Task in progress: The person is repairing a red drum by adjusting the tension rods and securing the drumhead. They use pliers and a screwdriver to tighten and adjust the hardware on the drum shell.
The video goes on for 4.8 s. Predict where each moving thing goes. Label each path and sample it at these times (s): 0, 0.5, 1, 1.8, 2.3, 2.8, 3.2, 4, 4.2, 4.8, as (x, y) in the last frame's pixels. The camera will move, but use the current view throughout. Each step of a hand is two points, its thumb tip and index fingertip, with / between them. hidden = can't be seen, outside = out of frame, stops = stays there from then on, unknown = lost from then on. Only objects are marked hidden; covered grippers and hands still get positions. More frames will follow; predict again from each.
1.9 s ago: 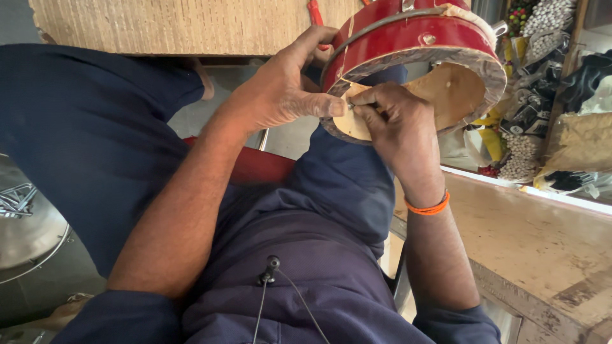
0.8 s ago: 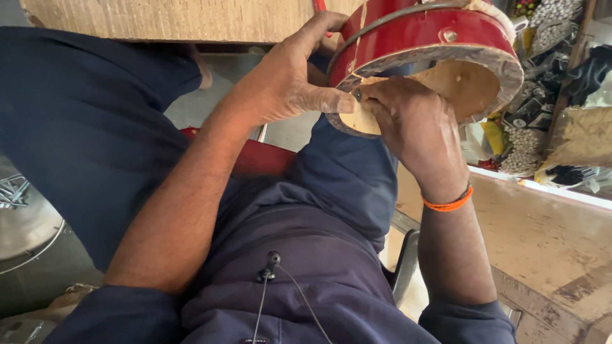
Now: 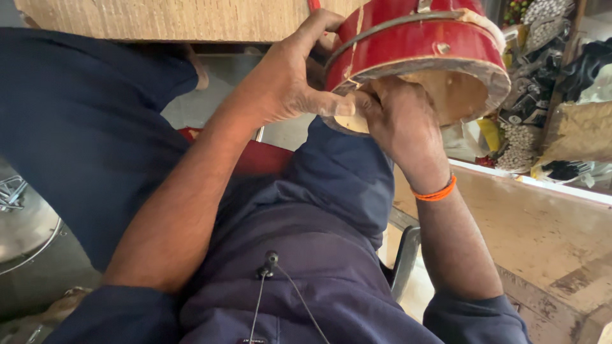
red drum shell: (415, 61) (422, 62) (420, 64) (425, 60) outside outside outside outside outside outside
orange-handled pincer pliers: hidden hidden hidden hidden hidden outside outside (267, 20) outside outside
square metal nut: hidden hidden hidden (355, 96) (278, 45) outside outside outside (214, 5) (223, 2)
left hand: (352, 120)/(350, 30) (350, 119)/(352, 31) (355, 117)/(353, 35) (357, 66)/(362, 15) outside outside outside outside outside (218, 11)/outside
right hand: (360, 99)/(358, 89) (363, 109)/(360, 91) (359, 111)/(359, 92) (362, 107)/(366, 91) (408, 80)/(415, 57) (368, 4)/outside outside (276, 42)/(280, 29) (275, 20)/outside (276, 13)/outside

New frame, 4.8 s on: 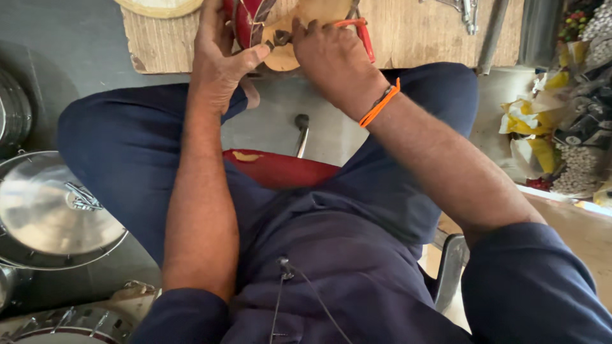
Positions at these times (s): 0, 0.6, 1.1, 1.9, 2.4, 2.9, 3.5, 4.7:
red drum shell: (287, 24) (290, 34) (291, 34) (289, 35) (294, 34) (285, 37) (270, 42) (267, 48)
orange-handled pincer pliers: (292, 36) (292, 44) (288, 49) (295, 69) (338, 70) (287, 68) (277, 67) (285, 57)
left hand: (264, 54)/outside (267, 49)/(243, 2) (267, 46)/outside (266, 52)/outside (264, 63)/(239, 1) (256, 61)/(229, 2) (257, 60)/(224, 32) (279, 63)/(284, 65)
right hand: (315, 46)/(302, 18) (318, 71)/(307, 34) (304, 72)/(299, 34) (300, 63)/(300, 56) (348, 73)/(340, 75) (300, 65)/(306, 78) (283, 53)/(291, 65) (308, 105)/(303, 67)

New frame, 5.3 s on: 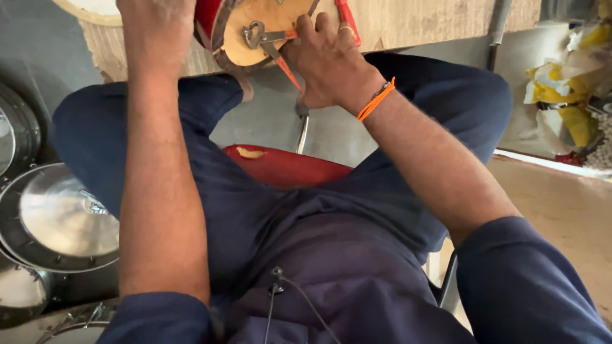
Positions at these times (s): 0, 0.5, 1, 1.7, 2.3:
orange-handled pincer pliers: (272, 42) (282, 51) (279, 75) (280, 69) (281, 68)
right hand: (311, 91)/(297, 53) (305, 107)/(308, 69) (281, 125)/(291, 79) (286, 102)/(299, 78) (283, 100)/(288, 84)

